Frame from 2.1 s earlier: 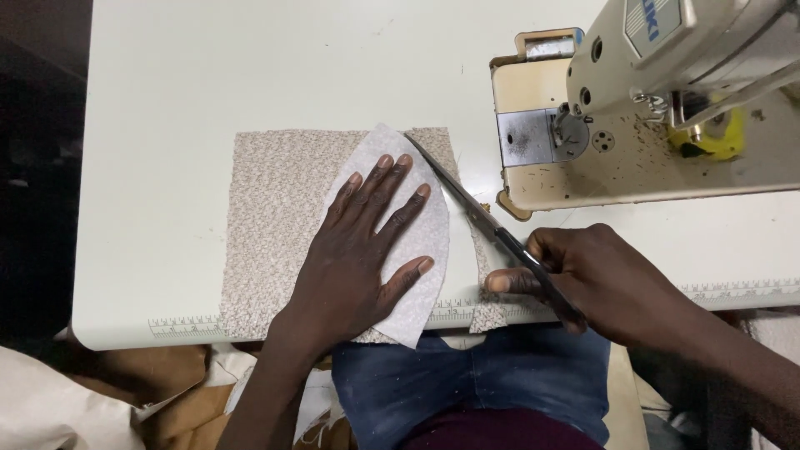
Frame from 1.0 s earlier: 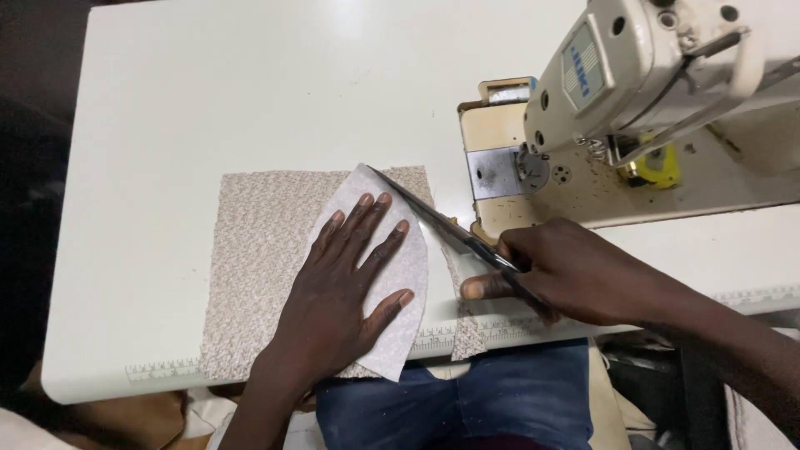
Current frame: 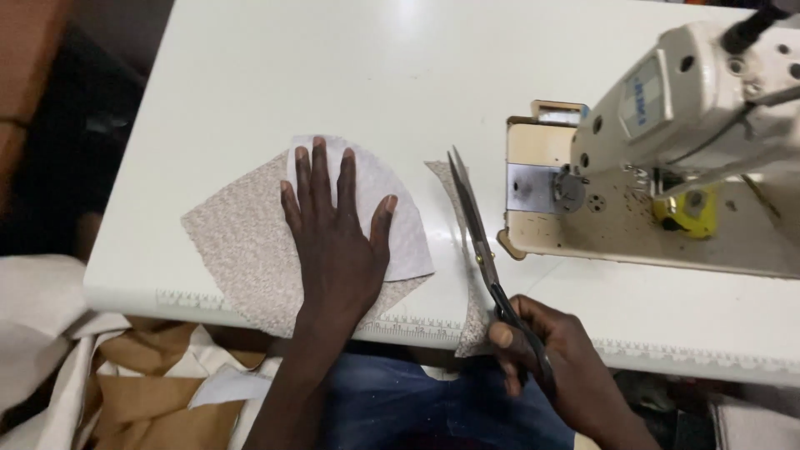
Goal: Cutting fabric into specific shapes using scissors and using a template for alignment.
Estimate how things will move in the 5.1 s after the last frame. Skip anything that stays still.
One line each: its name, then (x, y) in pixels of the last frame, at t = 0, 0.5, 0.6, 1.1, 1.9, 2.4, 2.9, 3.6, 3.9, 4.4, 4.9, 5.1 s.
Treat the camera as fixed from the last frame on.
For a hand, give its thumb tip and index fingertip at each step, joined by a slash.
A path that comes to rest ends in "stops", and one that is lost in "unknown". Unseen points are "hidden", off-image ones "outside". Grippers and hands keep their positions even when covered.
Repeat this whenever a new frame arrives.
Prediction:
black-handled tailor's scissors: (488, 265) (498, 322) (493, 321) (506, 327) (506, 328) (493, 367) (490, 353) (462, 361) (446, 349) (442, 348) (435, 344) (429, 342)
white leaf-shaped template: (362, 212) (360, 215) (364, 208) (324, 209) (328, 196) (333, 203) stops
large beige woven fabric piece: (256, 244) (295, 295) (312, 291) (391, 266) (406, 187) (411, 169) (409, 154) stops
narrow curved beige fabric strip: (469, 256) (469, 256) (469, 256) (469, 256) (441, 138) (418, 116) (387, 102) stops
left hand: (390, 201)/(355, 151) (351, 244)/(373, 235) (352, 242)/(376, 227) (326, 199)/(313, 203) (346, 186)/(334, 144) (373, 213)/(359, 166) (388, 232)/(357, 177) (399, 241)/(364, 177) (398, 241)/(363, 179) (395, 240)/(362, 180) (394, 226)/(374, 174) (399, 232)/(384, 177)
right hand: (489, 328)/(509, 354) (517, 388)/(502, 393) (509, 389)/(497, 392) (518, 402)/(510, 402) (522, 393)/(512, 403) (533, 442)/(520, 441) (524, 404)/(510, 402) (475, 432)/outside (447, 413)/(458, 435) (441, 408)/(460, 434) (427, 409)/(447, 428) (414, 408)/(438, 430)

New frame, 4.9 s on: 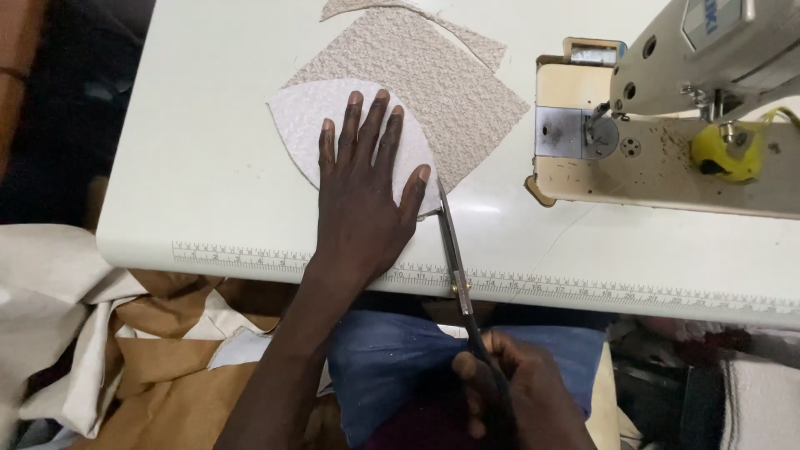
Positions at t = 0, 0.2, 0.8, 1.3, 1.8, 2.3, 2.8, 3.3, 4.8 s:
black-handled tailor's scissors: (462, 295) (458, 292) (456, 288) (458, 281) (457, 277) (464, 260) (471, 254) (473, 243) (474, 212)
right hand: (456, 358)/(477, 376) (444, 357)/(469, 378) (441, 354)/(466, 381) (447, 339)/(470, 374) (445, 339)/(473, 369) (445, 317)/(488, 344) (457, 314)/(494, 339) (460, 300)/(510, 324) (464, 266)/(516, 283)

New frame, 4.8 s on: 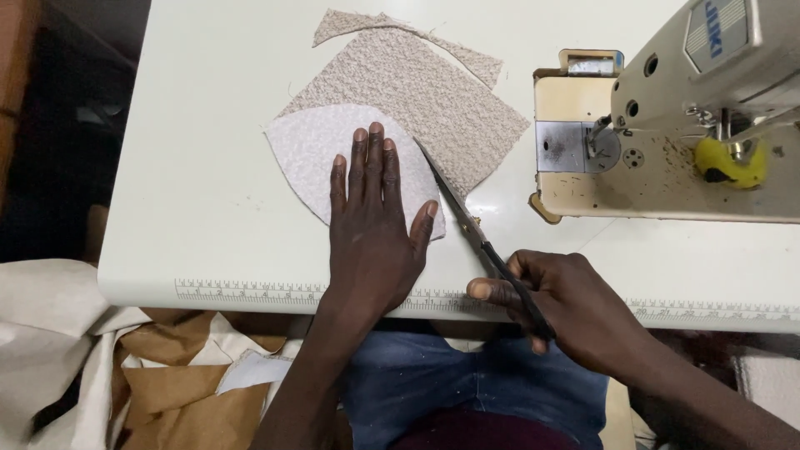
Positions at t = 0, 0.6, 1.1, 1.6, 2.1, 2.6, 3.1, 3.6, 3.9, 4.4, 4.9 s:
black-handled tailor's scissors: (476, 235) (480, 238) (476, 222) (475, 213) (476, 217) (477, 226) (475, 226) (479, 217) (482, 214) (487, 214) (485, 207)
white leaf-shaped template: (355, 172) (356, 178) (356, 175) (359, 175) (359, 178) (364, 189) (365, 193) (365, 193) (363, 196) (364, 199) (364, 202)
large beige woven fabric piece: (425, 106) (430, 107) (425, 104) (429, 102) (433, 106) (449, 120) (454, 124) (454, 124) (452, 125) (459, 128) (460, 128)
left hand: (431, 200)/(390, 139) (408, 169)/(365, 113) (411, 164)/(359, 113) (415, 169)/(366, 115) (417, 176)/(370, 117) (420, 198)/(385, 130) (419, 198)/(386, 130) (420, 205)/(388, 135) (418, 207)/(387, 136) (417, 217)/(389, 144) (418, 222)/(390, 147)
right hand: (469, 291)/(524, 306) (478, 296)/(529, 309) (477, 288)/(526, 293) (473, 280)/(521, 282) (480, 283)/(527, 290) (482, 288)/(523, 297) (475, 282)/(525, 295) (482, 277)/(535, 285) (483, 282)/(543, 279) (491, 282)/(545, 284) (506, 273)/(550, 269)

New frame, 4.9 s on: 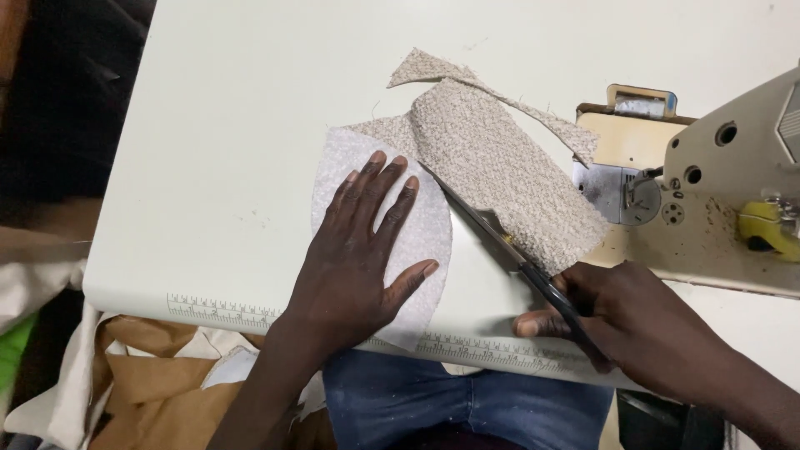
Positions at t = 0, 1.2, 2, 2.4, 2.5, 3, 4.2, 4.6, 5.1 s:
black-handled tailor's scissors: (510, 251) (505, 262) (507, 245) (496, 236) (494, 235) (494, 232) (477, 211) (469, 202) (463, 196)
white leaf-shaped template: (381, 235) (376, 253) stops
large beige woven fabric piece: (498, 169) (499, 182) (496, 171) (485, 169) (483, 167) (473, 161) (473, 161) (462, 149) (459, 135)
left hand: (438, 264)/(419, 181) (426, 277)/(402, 199) (421, 256)/(390, 193) stops
right hand: (525, 327)/(575, 332) (511, 341)/(571, 344) (508, 316)/(589, 312) (507, 311)/(565, 311) (505, 307)/(572, 303) (505, 304)/(569, 301) (499, 282)/(564, 280) (487, 272)/(531, 265) (484, 263)/(536, 248)

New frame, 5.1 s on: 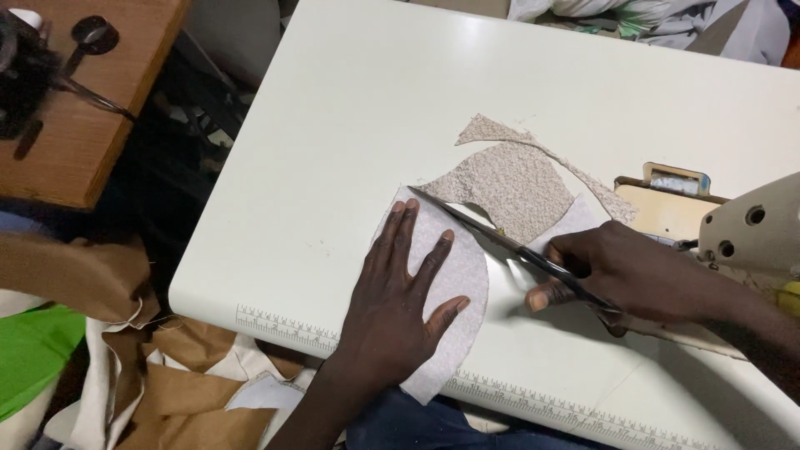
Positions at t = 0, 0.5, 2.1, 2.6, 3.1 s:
black-handled tailor's scissors: (510, 244) (503, 239) outside (581, 417) outside
large beige woven fabric piece: (515, 191) (514, 189) (553, 173) hidden hidden
narrow curved beige fabric strip: (552, 155) (552, 155) (592, 154) hidden hidden
left hand: (468, 297)/(452, 232) (468, 297)/(453, 230) (519, 146)/(518, 135) unknown
right hand: (526, 306)/(576, 297) (517, 301)/(578, 285) outside outside outside

